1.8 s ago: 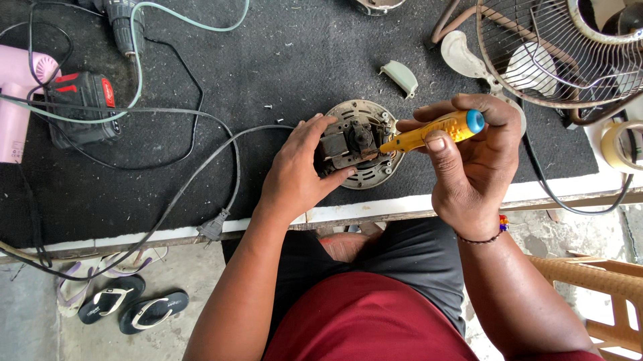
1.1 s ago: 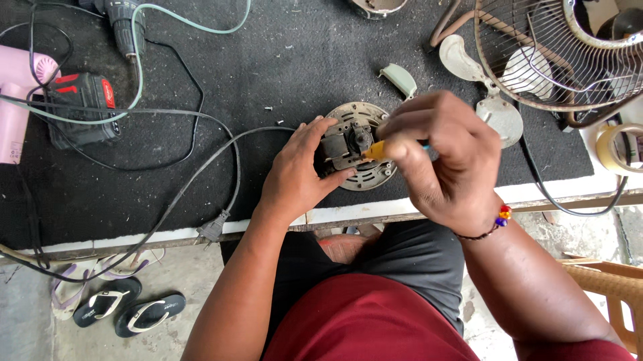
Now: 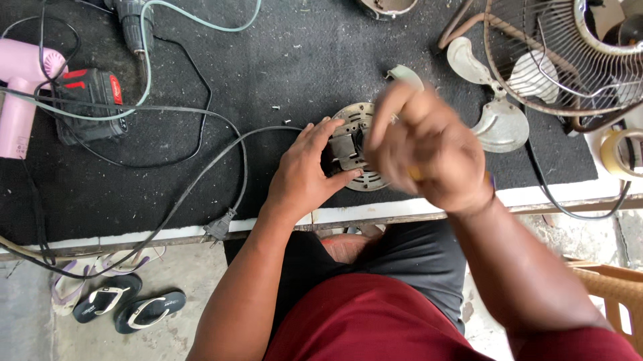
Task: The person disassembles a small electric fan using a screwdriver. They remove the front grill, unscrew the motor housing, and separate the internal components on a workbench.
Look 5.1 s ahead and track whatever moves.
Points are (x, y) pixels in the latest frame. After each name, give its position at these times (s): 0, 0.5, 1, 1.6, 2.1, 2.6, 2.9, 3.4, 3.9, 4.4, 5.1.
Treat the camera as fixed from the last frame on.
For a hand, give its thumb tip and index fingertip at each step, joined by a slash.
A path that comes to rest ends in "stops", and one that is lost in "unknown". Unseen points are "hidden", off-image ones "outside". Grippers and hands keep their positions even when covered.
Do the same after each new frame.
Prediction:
yellow screwdriver with blue cap: (412, 170) (404, 151) (396, 133) (396, 138) (402, 139) (400, 140) (403, 135) (399, 149) (408, 142) (411, 153) (409, 145)
left hand: (359, 173)/(342, 122) (359, 173)/(343, 122) (357, 172)/(342, 122) (358, 172)/(343, 121) (358, 172)/(344, 121) (358, 173)/(344, 122) (358, 171)/(344, 119) (360, 171)/(340, 113) (363, 163)/(362, 155) stops
right hand: (398, 165)/(380, 142) (400, 160)/(361, 135) (362, 143)/(417, 121) (381, 146)/(400, 107) (399, 157)/(416, 82) (409, 147)/(390, 116) (414, 136)/(396, 106) (382, 162)/(390, 124) (416, 147)/(405, 120) (396, 162)/(403, 134) (415, 133)/(413, 124)

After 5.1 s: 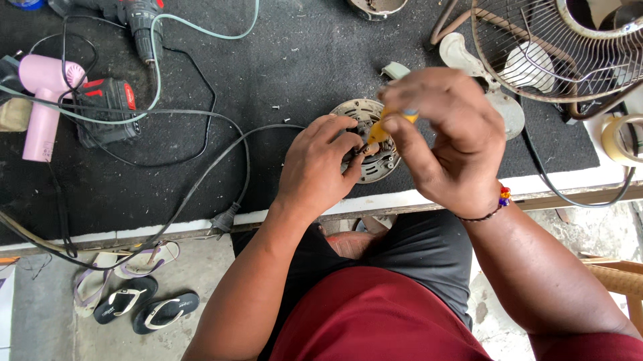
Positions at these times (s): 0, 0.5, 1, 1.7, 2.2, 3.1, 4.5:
yellow screwdriver with blue cap: (386, 127) (389, 127) (384, 127) (387, 123) (390, 129) (393, 148) (394, 150)
left hand: (358, 152)/(355, 146) (359, 152)/(356, 147) (359, 151)/(356, 144) (360, 153)/(356, 146) (357, 152)/(359, 143) (370, 148)/(358, 143) (332, 118)/(332, 116)
right hand: (391, 115)/(388, 107) (394, 133)/(371, 102) (382, 130)/(379, 105) (397, 125)/(385, 96) (373, 138)/(378, 106) (363, 162)/(362, 110) (366, 162)/(366, 110)

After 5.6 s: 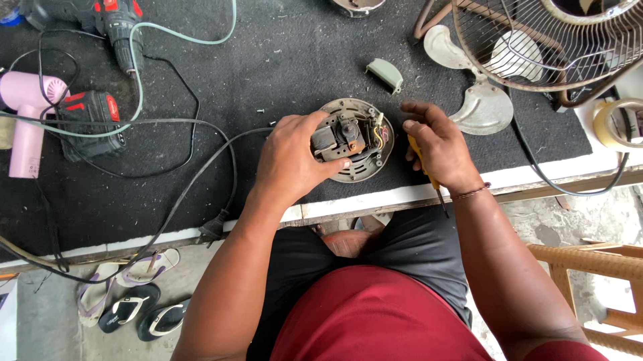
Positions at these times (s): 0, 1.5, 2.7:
yellow screwdriver with blue cap: (423, 160) (412, 158) (406, 154)
small metal fan motor: (339, 137) (322, 111) (307, 87)
left hand: (343, 162)/(325, 113) (335, 120)/(316, 110) (309, 94)/(300, 85)
right hand: (410, 126)/(404, 108) (379, 157)/(386, 119) (379, 155)/(378, 121)

